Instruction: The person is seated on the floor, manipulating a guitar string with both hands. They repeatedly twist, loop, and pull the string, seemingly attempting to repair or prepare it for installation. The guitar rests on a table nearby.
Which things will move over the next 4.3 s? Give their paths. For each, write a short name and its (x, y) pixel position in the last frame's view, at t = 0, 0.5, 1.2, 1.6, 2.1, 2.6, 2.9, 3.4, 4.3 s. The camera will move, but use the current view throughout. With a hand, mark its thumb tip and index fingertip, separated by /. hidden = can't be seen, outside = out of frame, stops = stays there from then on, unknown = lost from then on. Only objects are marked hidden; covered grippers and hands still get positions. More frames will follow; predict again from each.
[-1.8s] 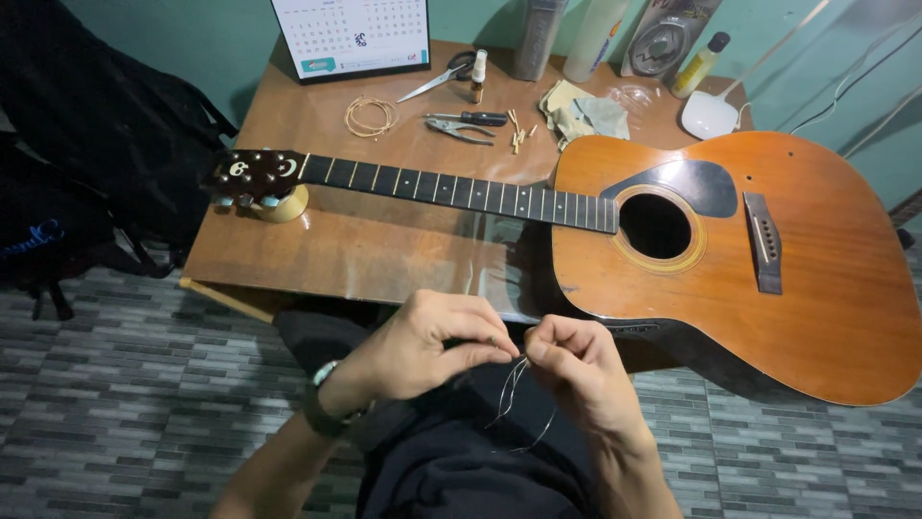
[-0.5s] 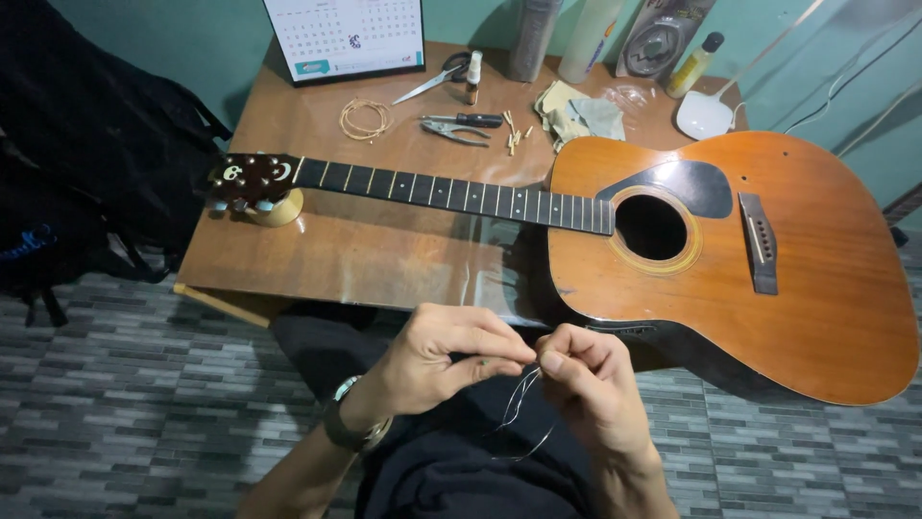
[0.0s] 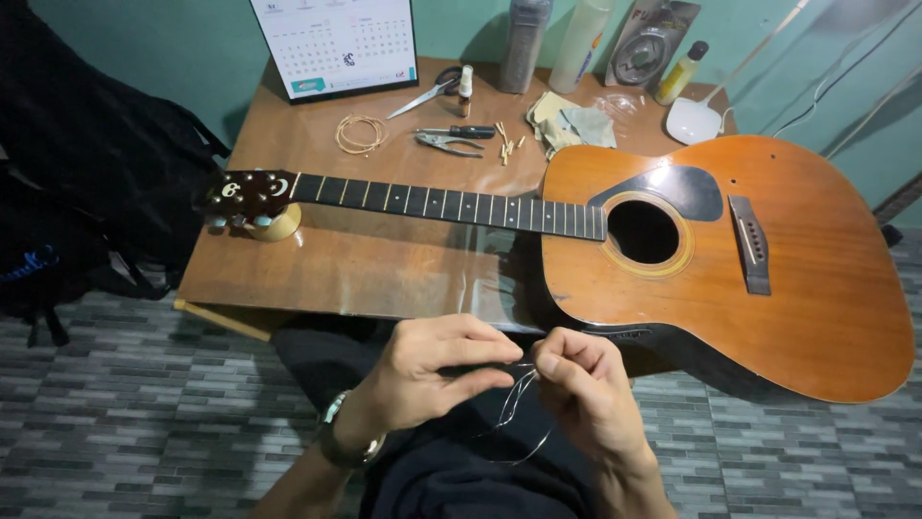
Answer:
thin silver guitar string: (521, 408) (511, 382) (510, 382) (502, 372) (511, 371) (521, 375) (524, 372) (526, 367) (529, 380)
left hand: (511, 381)/(516, 356) (489, 349)/(503, 319) (513, 363)/(519, 353) (502, 334)/(511, 341) (509, 345)/(505, 340) (533, 365)/(531, 371) (507, 326)/(534, 356) (524, 334)/(527, 320) (532, 346)/(532, 362)
right hand: (539, 357)/(554, 381) (542, 348)/(551, 374) (528, 348)/(518, 335) (535, 339)/(528, 351) (542, 332)/(537, 340) (550, 341)/(535, 339) (555, 341)/(554, 363) (552, 327)/(545, 344) (545, 349)/(537, 339)

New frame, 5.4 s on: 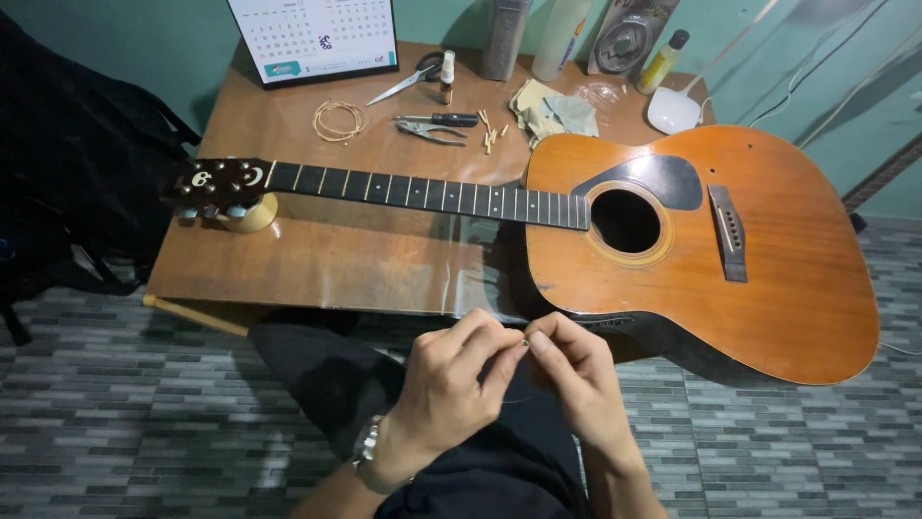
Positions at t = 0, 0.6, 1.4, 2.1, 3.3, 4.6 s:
thin silver guitar string: (520, 365) (513, 357) (513, 351) (511, 355) (486, 343) (491, 340)
left hand: (524, 343)/(516, 342) (513, 334)/(507, 304) (509, 328)/(506, 290) (501, 331)/(500, 297) (461, 323)/(429, 355) (479, 324)/(481, 316)
right hand: (532, 335)/(533, 360) (538, 328)/(534, 345) (550, 320)/(542, 324) (525, 331)/(511, 322) (502, 348)/(528, 284) (517, 319)/(498, 312)

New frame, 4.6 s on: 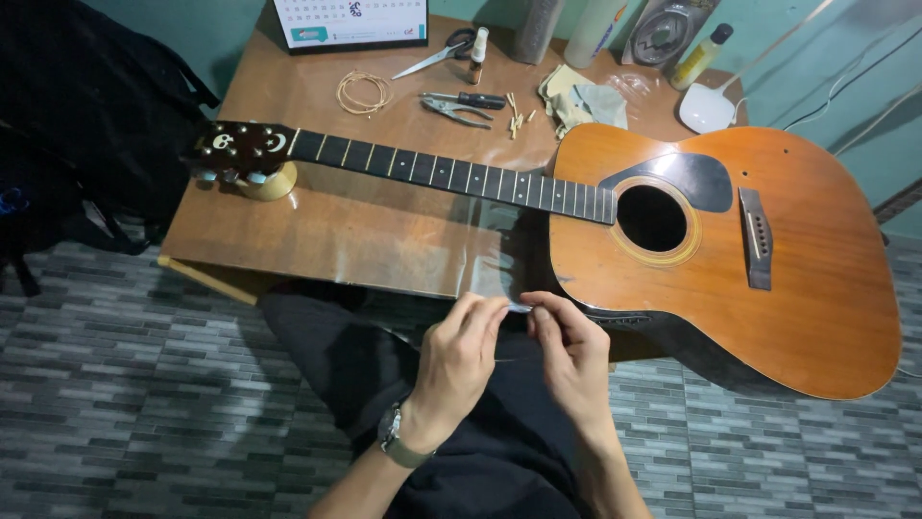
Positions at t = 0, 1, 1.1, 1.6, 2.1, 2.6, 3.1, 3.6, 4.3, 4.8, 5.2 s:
thin silver guitar string: (514, 329) (529, 334) (530, 328) (534, 331) (534, 334) (539, 335) (541, 352) (546, 355) (542, 337) (535, 345) (539, 336)
left hand: (504, 312)/(507, 304) (517, 309)/(552, 292) (516, 302)/(539, 281) (544, 315)/(560, 303) (530, 316)/(541, 304) (540, 331)/(533, 331) (526, 330)/(544, 325) (543, 335)/(550, 342) (536, 319)/(541, 314) (539, 321)/(541, 315) (535, 326)/(544, 310)
right hand: (541, 309)/(522, 301) (536, 313)/(547, 289) (538, 312)/(559, 282) (546, 310)/(531, 311) (557, 320)/(552, 311) (571, 320)/(567, 314) (584, 331)/(575, 336) (574, 339)/(568, 341) (561, 317)/(558, 323) (553, 321)/(550, 337) (568, 325)/(564, 341)

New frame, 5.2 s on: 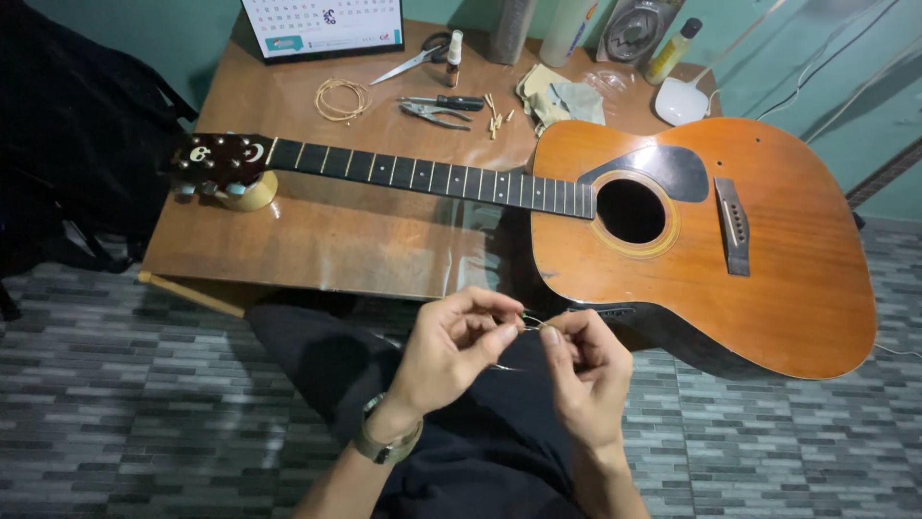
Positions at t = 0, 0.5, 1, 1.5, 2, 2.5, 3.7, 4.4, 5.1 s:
thin silver guitar string: (521, 339) (517, 331) (514, 313) (502, 285) (474, 353) (435, 285) (454, 319) (491, 335) (497, 306)
left hand: (516, 330)/(525, 313) (499, 289)/(508, 303) (485, 272)/(511, 269) (449, 263)/(474, 281) (479, 316)/(482, 327) (402, 276)/(416, 283) (414, 297)/(434, 302) (493, 303)/(510, 291) (483, 303)/(489, 275)
right hand: (549, 327)/(547, 343) (555, 304)/(529, 299) (547, 283)/(526, 284) (527, 306)/(516, 295) (493, 339)/(487, 319) (379, 431)/(382, 404) (520, 301)/(492, 272) (511, 305)/(505, 289) (523, 293)/(516, 289)

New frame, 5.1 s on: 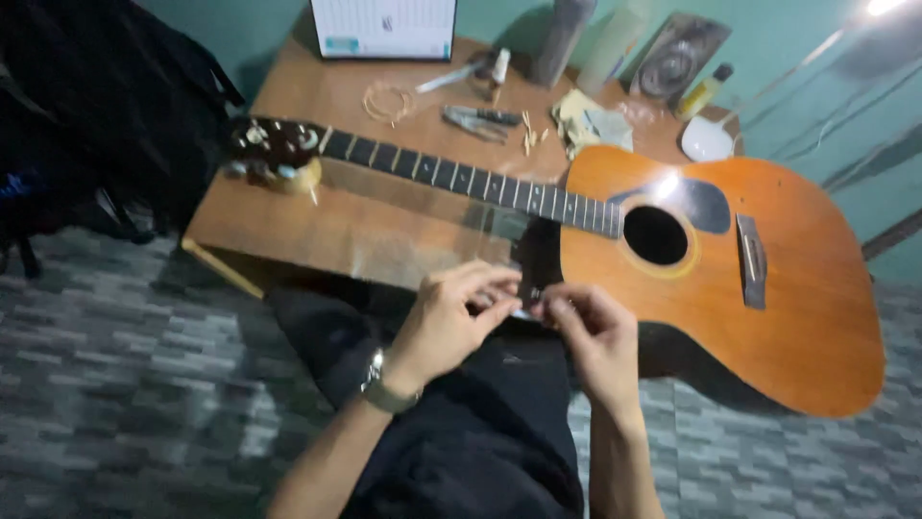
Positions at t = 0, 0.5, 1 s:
thin silver guitar string: (526, 308) (468, 383) (483, 225)
left hand: (514, 303)/(523, 277) (448, 359)/(444, 357) (440, 363)/(435, 358)
right hand: (552, 300)/(545, 294) (478, 377)/(478, 375) (500, 206)/(499, 215)

